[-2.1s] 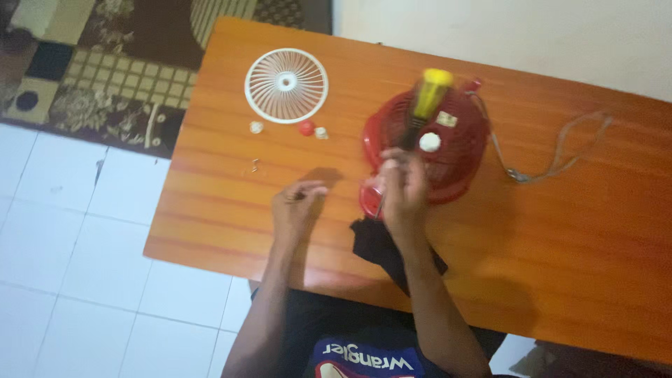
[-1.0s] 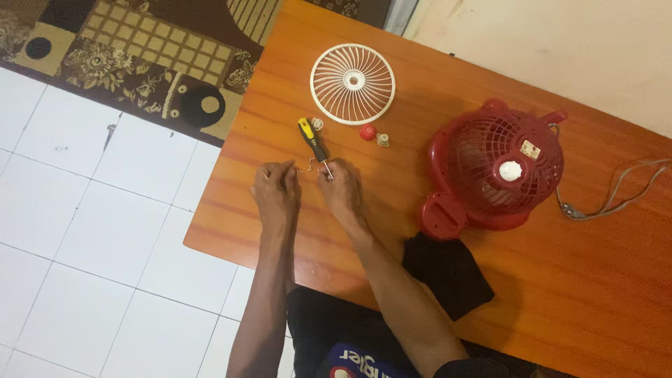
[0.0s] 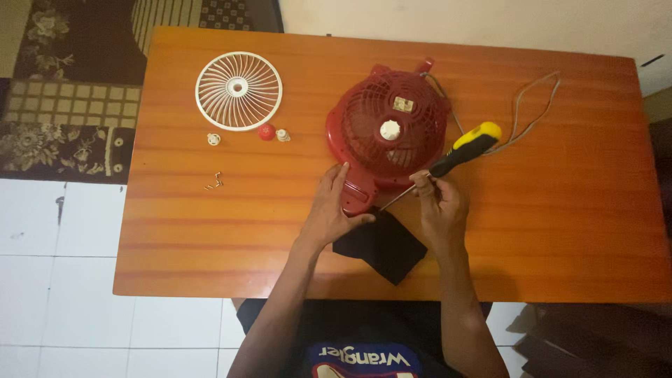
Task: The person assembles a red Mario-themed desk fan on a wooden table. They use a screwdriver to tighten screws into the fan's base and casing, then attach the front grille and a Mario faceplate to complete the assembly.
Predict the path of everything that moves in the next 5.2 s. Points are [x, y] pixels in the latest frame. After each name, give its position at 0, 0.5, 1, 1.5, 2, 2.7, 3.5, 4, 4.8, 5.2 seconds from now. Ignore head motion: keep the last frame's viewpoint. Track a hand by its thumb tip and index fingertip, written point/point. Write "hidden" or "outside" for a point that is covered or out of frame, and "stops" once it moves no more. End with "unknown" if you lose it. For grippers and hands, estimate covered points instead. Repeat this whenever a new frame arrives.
yellow and black screwdriver: [446, 163] [488, 172] [479, 168] [457, 164] [464, 163] [473, 157] [457, 168] [454, 163] [472, 173] [473, 167]
red desk fan: [386, 133] [402, 131] stops
left hand: [371, 219]/[344, 164] [421, 222]/[378, 177] [417, 221]/[381, 176] [417, 221]/[382, 176] [420, 194]/[436, 176] [425, 186]/[430, 179] [429, 188]/[425, 179] stops
right hand: [419, 174]/[413, 176] [460, 175]/[453, 176] [453, 174]/[450, 177] [443, 175]/[438, 169] [445, 177]/[438, 171] [441, 163]/[459, 160] [436, 179]/[436, 174] [436, 181]/[436, 173] [439, 181]/[440, 176] [441, 179]/[441, 170]

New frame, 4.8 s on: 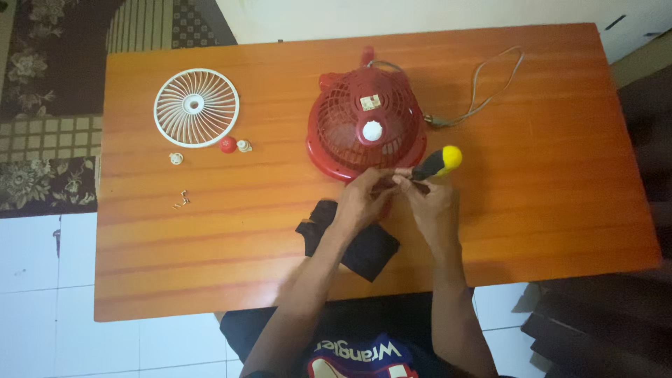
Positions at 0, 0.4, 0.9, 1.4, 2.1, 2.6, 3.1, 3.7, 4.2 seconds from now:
yellow and black screwdriver: [430, 166] [429, 161] [419, 153] [420, 169] [411, 173] [415, 162] [429, 161] [452, 158] [454, 142]
left hand: [394, 189]/[393, 175] [393, 188]/[392, 174] [387, 189]/[391, 173] [387, 191]/[388, 177] [389, 193]/[387, 182] [386, 192]/[392, 182] [377, 181]/[393, 172] [386, 196]/[396, 176] [356, 198]/[357, 190]
right hand: [399, 179]/[401, 173] [399, 177]/[400, 167] [398, 177]/[398, 167] [394, 183]/[399, 173] [393, 186]/[396, 177] [398, 182]/[393, 168] [403, 178]/[401, 168] [414, 174]/[414, 160] [413, 173]/[413, 154]

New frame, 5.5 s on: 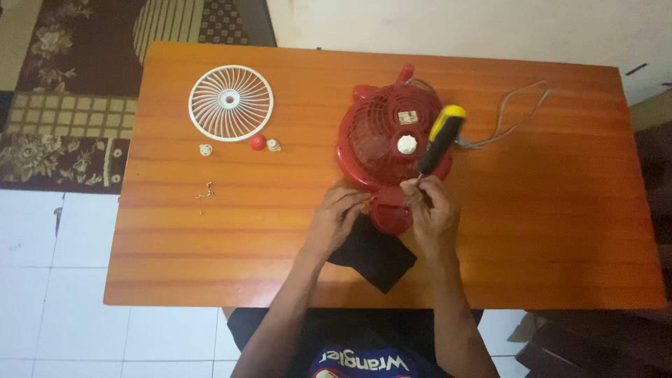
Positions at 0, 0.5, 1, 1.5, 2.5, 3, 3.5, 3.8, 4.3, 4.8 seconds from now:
yellow and black screwdriver: [435, 151] [427, 167] [405, 175] [397, 174] [408, 173] [408, 169] [403, 164] [398, 173] [399, 172] [398, 179]
left hand: [357, 207]/[364, 196] [371, 203]/[377, 190] [374, 199]/[384, 190] [374, 199]/[380, 194] [379, 197]/[379, 191] [377, 197]/[380, 191] [379, 195]/[385, 194] [379, 196]/[376, 193] [379, 197]/[383, 191] [385, 200]/[388, 193]
right hand: [405, 187]/[407, 187] [397, 180]/[401, 181] [388, 187]/[385, 183] [388, 190]/[388, 186] [385, 182]/[392, 163] [384, 187]/[400, 171] [385, 189]/[396, 168] [386, 192]/[386, 164] [386, 195]/[395, 168] [392, 194]/[388, 171]

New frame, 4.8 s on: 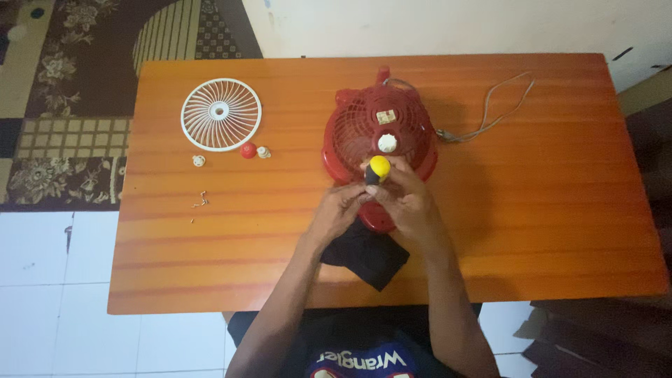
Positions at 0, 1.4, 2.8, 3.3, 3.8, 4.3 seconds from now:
yellow and black screwdriver: [375, 172] [394, 164] [384, 155] [382, 158] [374, 154] [395, 147]
left hand: [369, 196]/[372, 188] [365, 195]/[367, 189] [367, 195]/[369, 186] [367, 191]/[367, 186] [365, 190]/[364, 184] [356, 191]/[360, 180]
right hand: [370, 188]/[365, 165] [369, 183]/[366, 167] [368, 183]/[365, 169] [366, 183]/[366, 171] [369, 179]/[370, 172] [375, 173]/[376, 165]

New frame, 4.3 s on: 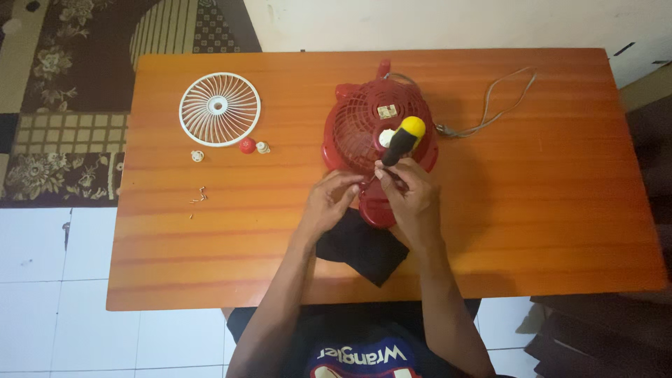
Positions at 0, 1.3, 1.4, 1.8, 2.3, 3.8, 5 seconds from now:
yellow and black screwdriver: [399, 145] [209, 192] [211, 192] [225, 184] [437, 169] [406, 200] [405, 192]
red desk fan: [380, 138] [370, 147] [370, 147] [370, 147] [370, 147] [380, 137] [382, 135]
left hand: [359, 189]/[362, 178] [204, 218]/[199, 214] [201, 217]/[198, 212] [203, 217]/[198, 212] [357, 229]/[356, 213] [378, 230]/[380, 208] [379, 215]/[381, 211]
right hand: [378, 171]/[380, 163] [226, 214]/[227, 212] [226, 214]/[227, 212] [233, 208]/[240, 215] [403, 195]/[404, 201] [389, 208]/[385, 204] [374, 207]/[393, 184]

